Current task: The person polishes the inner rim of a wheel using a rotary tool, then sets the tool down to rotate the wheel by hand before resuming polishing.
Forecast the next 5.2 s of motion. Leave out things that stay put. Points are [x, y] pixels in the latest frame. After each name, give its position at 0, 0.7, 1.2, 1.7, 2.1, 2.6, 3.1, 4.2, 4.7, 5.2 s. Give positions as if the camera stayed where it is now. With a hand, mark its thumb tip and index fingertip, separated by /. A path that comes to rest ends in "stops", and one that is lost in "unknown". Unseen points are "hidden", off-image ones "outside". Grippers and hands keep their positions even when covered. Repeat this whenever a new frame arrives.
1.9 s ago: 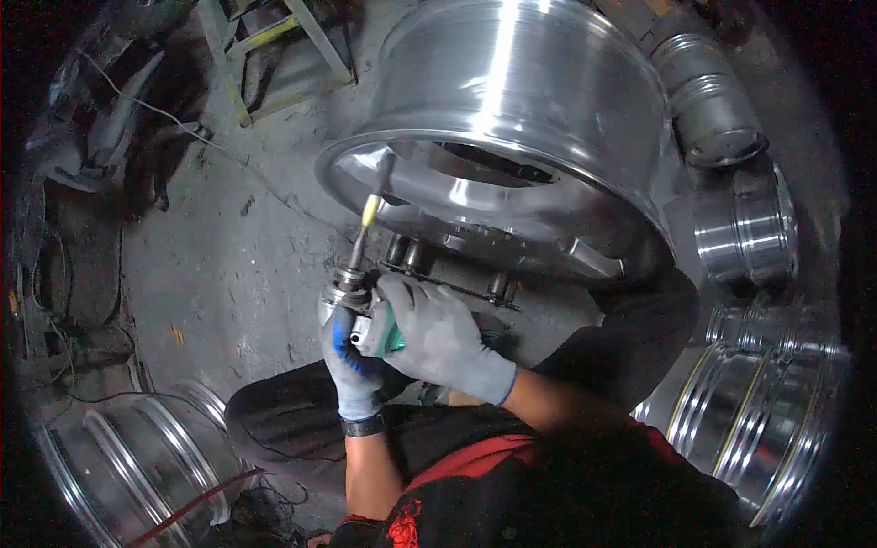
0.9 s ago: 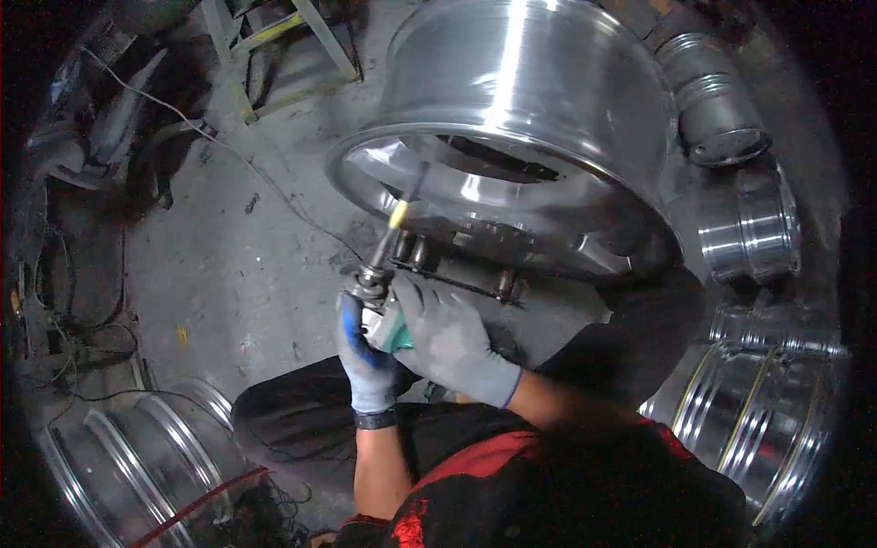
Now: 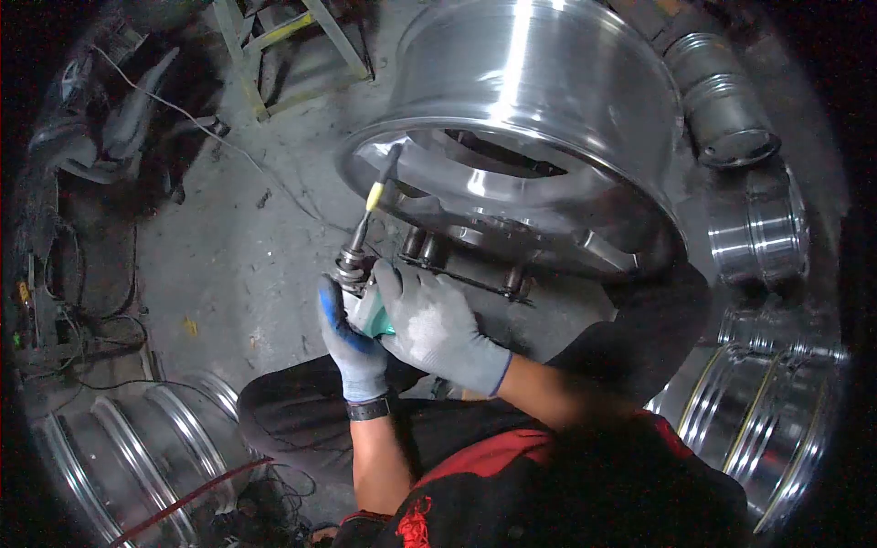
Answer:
green rotary grinder with polishing tip: [354, 273] [380, 278] [398, 282] [405, 282] [412, 282] [415, 281] [398, 274] [402, 275] [374, 275] [375, 269]
left hand: [319, 284]/[349, 256] [356, 290]/[384, 269] [369, 293]/[395, 272] [386, 293]/[402, 275] [394, 293]/[404, 284] [401, 295]/[409, 285] [388, 291]/[394, 278] [392, 292]/[393, 276] [370, 294]/[360, 268] [365, 290]/[356, 260]
right hand: [385, 324]/[381, 260] [418, 335]/[414, 267] [433, 342]/[431, 270] [441, 342]/[435, 268] [447, 345]/[443, 276] [448, 341]/[447, 276] [435, 338]/[431, 275] [436, 336]/[436, 279] [413, 348]/[412, 280] [400, 347]/[408, 277]

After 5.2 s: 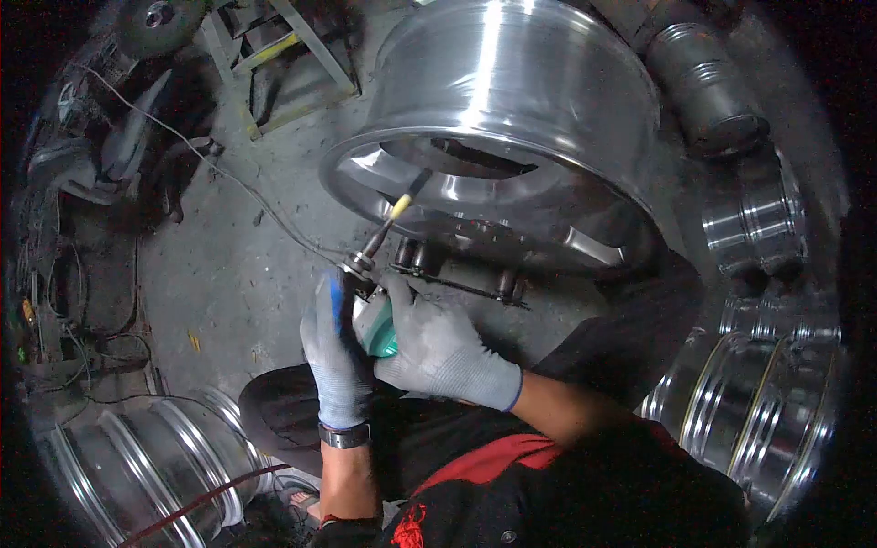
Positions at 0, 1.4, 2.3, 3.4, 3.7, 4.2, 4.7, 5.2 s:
green rotary grinder with polishing tip: [359, 275] [377, 289] [382, 288] [357, 290] [359, 291] [372, 290] [373, 291] [347, 286]
left hand: [349, 296]/[339, 267] [368, 299]/[370, 286] [359, 297]/[378, 283] [330, 301]/[354, 286] [360, 303]/[361, 298] [362, 300]/[370, 288] [355, 301]/[370, 295] [322, 296]/[351, 282]
right hand: [386, 349]/[391, 282] [409, 358]/[409, 281] [416, 354]/[412, 276] [400, 354]/[393, 279] [402, 356]/[395, 276] [404, 354]/[405, 284] [409, 356]/[405, 279] [393, 353]/[381, 281]

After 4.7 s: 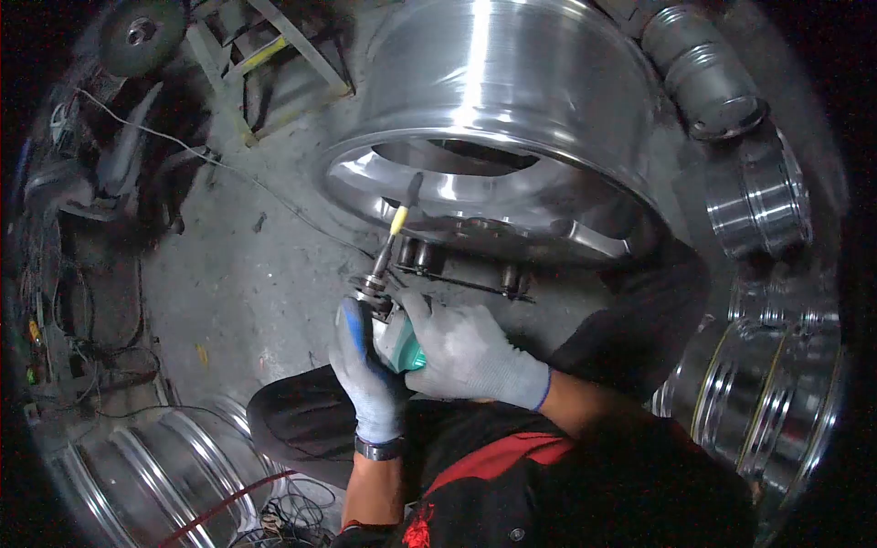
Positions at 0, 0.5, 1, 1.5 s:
green rotary grinder with polishing tip: [373, 297] [346, 294] [356, 293] [351, 288]
left hand: [355, 309]/[371, 302] [320, 306]/[349, 290] [334, 307]/[358, 299] [328, 299]/[347, 280]
right hand: [413, 361]/[405, 283] [397, 358]/[381, 286] [401, 353]/[388, 285] [396, 350]/[384, 281]

